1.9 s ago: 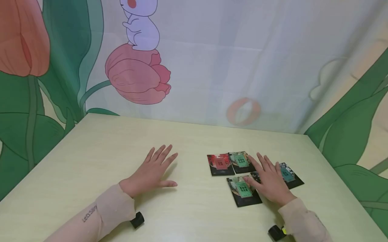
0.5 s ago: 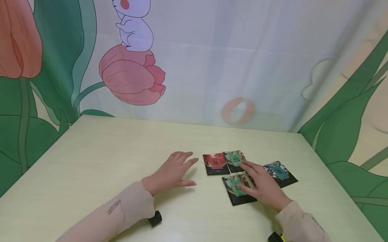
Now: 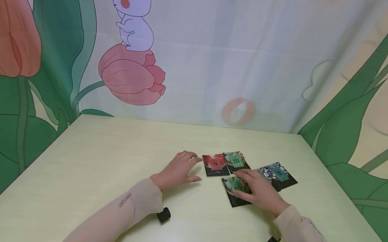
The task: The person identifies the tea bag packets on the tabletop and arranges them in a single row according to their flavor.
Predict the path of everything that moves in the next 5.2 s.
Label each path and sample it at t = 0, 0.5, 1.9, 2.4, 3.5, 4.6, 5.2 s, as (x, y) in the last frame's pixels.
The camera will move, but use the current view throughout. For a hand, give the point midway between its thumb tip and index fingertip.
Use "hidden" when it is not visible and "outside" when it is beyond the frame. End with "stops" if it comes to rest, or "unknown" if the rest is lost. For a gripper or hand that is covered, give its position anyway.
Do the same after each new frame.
red tea bag packet: (215, 165) (215, 165) (217, 166) (215, 167) (210, 169) (206, 173) (203, 176)
left hand: (201, 166) (206, 163) (212, 165) (210, 166) (206, 169) (201, 173) (198, 175)

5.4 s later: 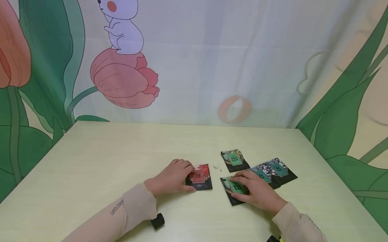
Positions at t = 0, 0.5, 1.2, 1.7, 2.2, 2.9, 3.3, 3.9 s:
red tea bag packet: (199, 177) (195, 179) (191, 183) (189, 186) (186, 188) (182, 190) stops
left hand: (195, 176) (191, 179) (187, 182) (185, 185) (182, 187) (179, 190) unknown

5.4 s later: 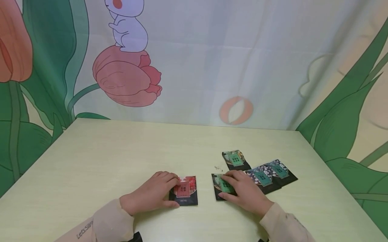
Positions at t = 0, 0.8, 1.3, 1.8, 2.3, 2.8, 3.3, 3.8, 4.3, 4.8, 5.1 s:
green tea bag packet: (226, 186) (220, 187) (216, 188) (214, 188) (211, 189) stops
right hand: (217, 180) (212, 180) (209, 181) (207, 181) (204, 182) (203, 182) (210, 174) (217, 165) (222, 160) (228, 157) (228, 157)

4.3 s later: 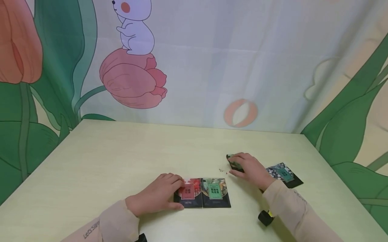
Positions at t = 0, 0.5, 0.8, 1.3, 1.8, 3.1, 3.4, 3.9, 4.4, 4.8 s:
green tea bag packet: (239, 164) (241, 164) (240, 164) (237, 164) (236, 166) (241, 180) (241, 182) (241, 187) (241, 191) (242, 192)
right hand: (227, 162) (233, 160) (232, 159) (229, 160) (228, 163) (233, 176) (233, 179) (232, 183) (233, 186) (233, 186)

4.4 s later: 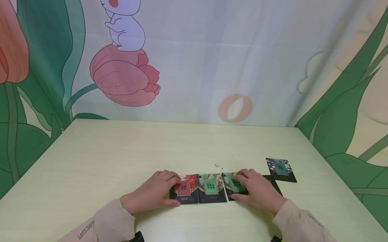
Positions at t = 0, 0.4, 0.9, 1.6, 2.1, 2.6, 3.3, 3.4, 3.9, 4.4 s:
blue floral tea bag packet: (270, 183) (270, 183) (263, 186) (268, 186) (268, 184) (267, 183) (265, 182) stops
right hand: (228, 181) (228, 181) (245, 176) (255, 183) (255, 182) (257, 180) (255, 178) (254, 178) (254, 177) (252, 176)

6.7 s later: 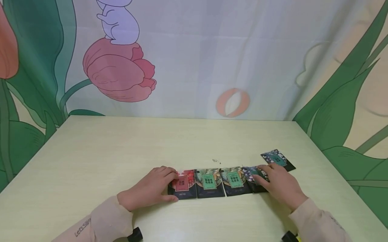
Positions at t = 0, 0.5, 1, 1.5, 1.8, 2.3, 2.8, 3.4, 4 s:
blue floral tea bag packet: (278, 160) (278, 160) (276, 159) (276, 162) (276, 161) (276, 162) (277, 164) (277, 167) (278, 170)
right hand: (251, 169) (255, 162) (260, 157) (263, 155) stops

